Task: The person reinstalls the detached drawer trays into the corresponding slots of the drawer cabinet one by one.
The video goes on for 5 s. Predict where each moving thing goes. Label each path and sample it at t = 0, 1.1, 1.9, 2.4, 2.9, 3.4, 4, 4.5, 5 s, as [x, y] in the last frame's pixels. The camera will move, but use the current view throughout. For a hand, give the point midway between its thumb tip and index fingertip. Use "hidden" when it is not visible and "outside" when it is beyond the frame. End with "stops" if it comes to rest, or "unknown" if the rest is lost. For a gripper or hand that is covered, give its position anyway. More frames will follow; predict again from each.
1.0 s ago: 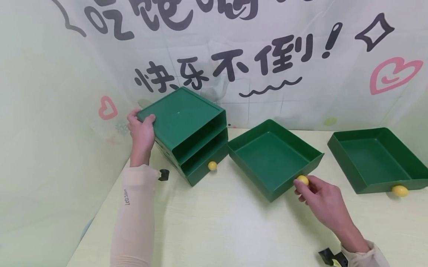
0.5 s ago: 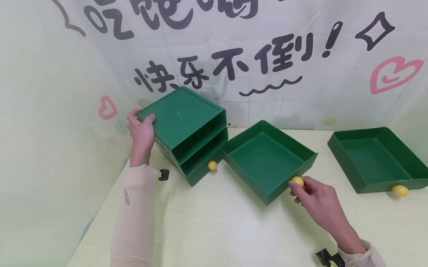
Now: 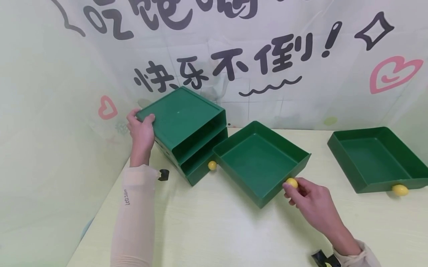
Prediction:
green drawer tray with yellow knob: [261, 162] [250, 167] [243, 173] [240, 174] [237, 175] [235, 175] [233, 175] stops
right hand: [279, 189] [270, 194] [265, 199] [262, 200] [260, 201] [257, 201] [255, 200] stops

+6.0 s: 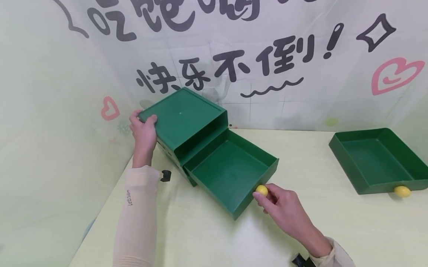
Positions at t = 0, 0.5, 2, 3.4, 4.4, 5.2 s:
green drawer tray with yellow knob: [229, 172] [229, 171] [225, 168] [220, 165] [217, 164] [216, 166]
right hand: [250, 197] [250, 194] [245, 184] [235, 182] [228, 181] [226, 182]

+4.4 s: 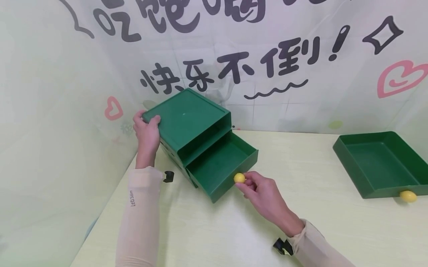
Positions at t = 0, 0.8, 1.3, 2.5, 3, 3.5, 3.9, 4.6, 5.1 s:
green drawer tray with yellow knob: [221, 165] [219, 168] [220, 167] [218, 163] [217, 162] [215, 161] [214, 160] stops
right hand: [232, 183] [229, 184] [230, 183] [226, 176] [224, 175] [221, 173] [218, 170] [215, 166] [213, 164]

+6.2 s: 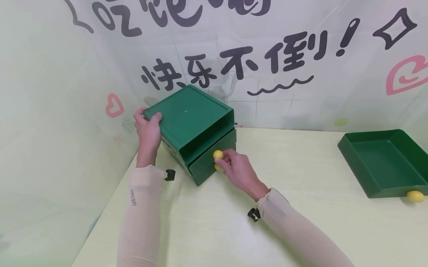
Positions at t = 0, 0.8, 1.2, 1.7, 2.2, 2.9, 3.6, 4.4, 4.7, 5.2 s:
right hand: [212, 159] [210, 158] [210, 157] [210, 157] [210, 159] [213, 161] [227, 160] [242, 157] [248, 156] [263, 156]

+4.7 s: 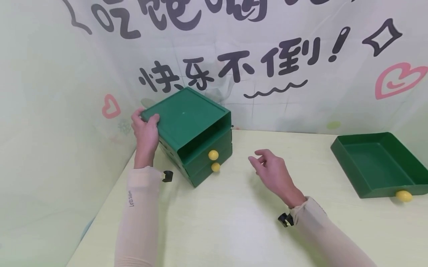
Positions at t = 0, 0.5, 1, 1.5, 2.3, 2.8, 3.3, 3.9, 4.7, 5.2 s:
right hand: [246, 156] [260, 156] [280, 155] [306, 157] [340, 167] [365, 171] [390, 177] [402, 188] [403, 198] [401, 201]

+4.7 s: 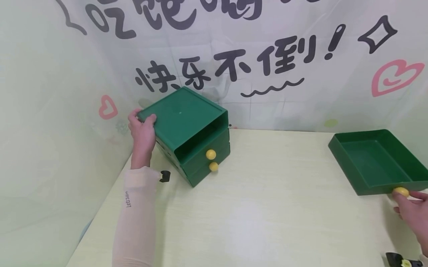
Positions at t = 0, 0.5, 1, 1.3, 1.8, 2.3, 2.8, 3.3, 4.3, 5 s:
green drawer tray with yellow knob: [379, 162] [378, 162] [378, 162] [378, 162] [379, 162] [379, 161] [379, 161] [377, 160] [374, 158] [370, 151]

